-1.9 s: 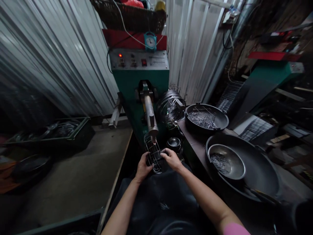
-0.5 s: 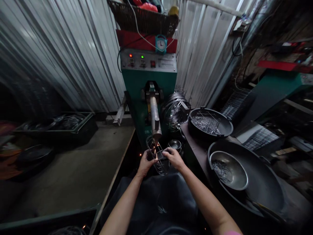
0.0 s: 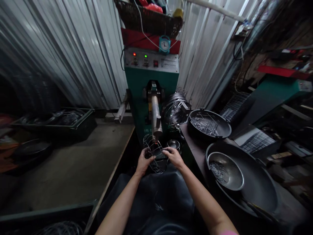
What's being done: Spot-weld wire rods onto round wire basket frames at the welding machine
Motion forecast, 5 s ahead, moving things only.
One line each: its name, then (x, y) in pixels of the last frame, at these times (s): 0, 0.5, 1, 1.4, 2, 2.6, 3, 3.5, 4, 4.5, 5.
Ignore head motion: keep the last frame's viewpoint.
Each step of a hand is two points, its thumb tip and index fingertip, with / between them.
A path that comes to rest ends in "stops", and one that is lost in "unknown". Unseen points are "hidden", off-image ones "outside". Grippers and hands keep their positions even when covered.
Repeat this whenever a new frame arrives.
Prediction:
left hand: (156, 155)/(150, 148) (156, 156)/(151, 148) (153, 151)/(150, 149) (152, 151)/(149, 147) (153, 151)/(149, 148) (152, 149)/(150, 150) (150, 146)/(151, 150) (149, 152)/(146, 149) (155, 157)/(153, 152) stops
right hand: (163, 152)/(162, 152) (165, 158)/(165, 158) (161, 147)/(160, 148) (164, 155)/(164, 156) (166, 158)/(165, 159) (164, 154)/(162, 155) (162, 148)/(160, 150) (165, 154)/(164, 154) (167, 160)/(166, 161) (166, 156)/(165, 157) (167, 159)/(165, 159)

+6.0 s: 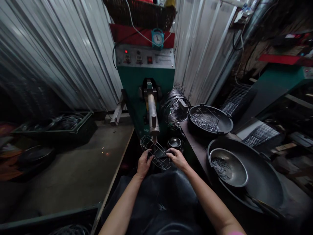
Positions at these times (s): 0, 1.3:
right hand: (167, 154)/(166, 155) (163, 149)/(161, 149)

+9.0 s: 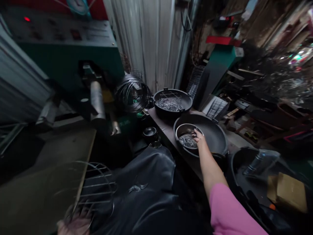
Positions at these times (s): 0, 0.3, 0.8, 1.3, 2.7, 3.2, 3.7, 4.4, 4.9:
round wire basket frame: hidden (86, 189) (87, 189) (97, 183) (137, 170) (136, 171) (136, 171) (136, 169) (128, 168)
large wire ring: hidden hidden hidden hidden hidden (142, 102) (165, 108) (142, 168) (131, 162)
handful of short wire pieces: (195, 136) (190, 135) (136, 189) (138, 187) stops
right hand: (192, 125)/(195, 130) (185, 129)/(188, 130) (137, 196)/(133, 190) (141, 180)/(138, 175) (139, 114)/(140, 111) (138, 88)/(137, 89) (180, 98)/(178, 100) (144, 140)/(142, 141) (140, 173)/(138, 164)

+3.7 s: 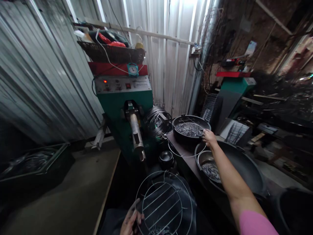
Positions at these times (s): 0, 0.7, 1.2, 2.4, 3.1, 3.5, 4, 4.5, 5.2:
round wire basket frame: (163, 208) (163, 205) (157, 202) (165, 187) (150, 177) (145, 171) (144, 166) (144, 164) (144, 168)
large wire ring: (187, 137) (169, 204) (160, 195) (166, 182) (150, 173) (144, 166) (143, 163) (143, 161) (144, 164)
left hand: (136, 211)/(139, 201) (133, 200)/(141, 202) (137, 191)/(140, 194) (158, 204)/(162, 188) (140, 186)/(143, 177) (135, 178)/(137, 174) (134, 173)/(136, 171) (135, 171)/(135, 169) (131, 173)/(129, 171)
right hand: (201, 128)/(199, 129) (168, 169)/(165, 170) (171, 211)/(168, 199) (175, 192)/(172, 192) (155, 169)/(157, 171) (149, 164)/(151, 165) (148, 160)/(150, 162) (147, 157)/(149, 159) (163, 167)/(161, 163)

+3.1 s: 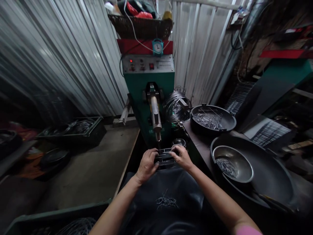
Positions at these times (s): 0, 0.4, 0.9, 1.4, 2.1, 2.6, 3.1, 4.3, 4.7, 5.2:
round wire basket frame: (165, 157) (161, 151) (160, 147) (160, 145) (160, 149) (160, 150) (161, 150) (160, 147) (159, 148) (162, 149)
large wire ring: (165, 153) (160, 147) (160, 144) (160, 142) (160, 145) (161, 147) (162, 147) (160, 144) (159, 145) (162, 147)
flat metal hand tool: hidden hidden hidden hidden hidden hidden hidden (261, 179) (225, 146) (178, 144)
left hand: (155, 162)/(159, 156) (151, 154)/(154, 152) (151, 151)/(153, 149) (151, 149)/(152, 147) (149, 150)/(147, 148) (156, 162)/(153, 160) (166, 154)/(163, 154) (168, 152)/(161, 152) (168, 148)/(161, 149) (163, 152)/(159, 153)
right hand: (170, 152)/(171, 153) (165, 145)/(167, 147) (164, 142)/(166, 144) (164, 140)/(166, 142) (177, 152)/(176, 148) (248, 211)/(243, 209) (269, 178)/(266, 175) (262, 176)/(264, 179) (222, 147)/(221, 145) (176, 147)/(176, 143)

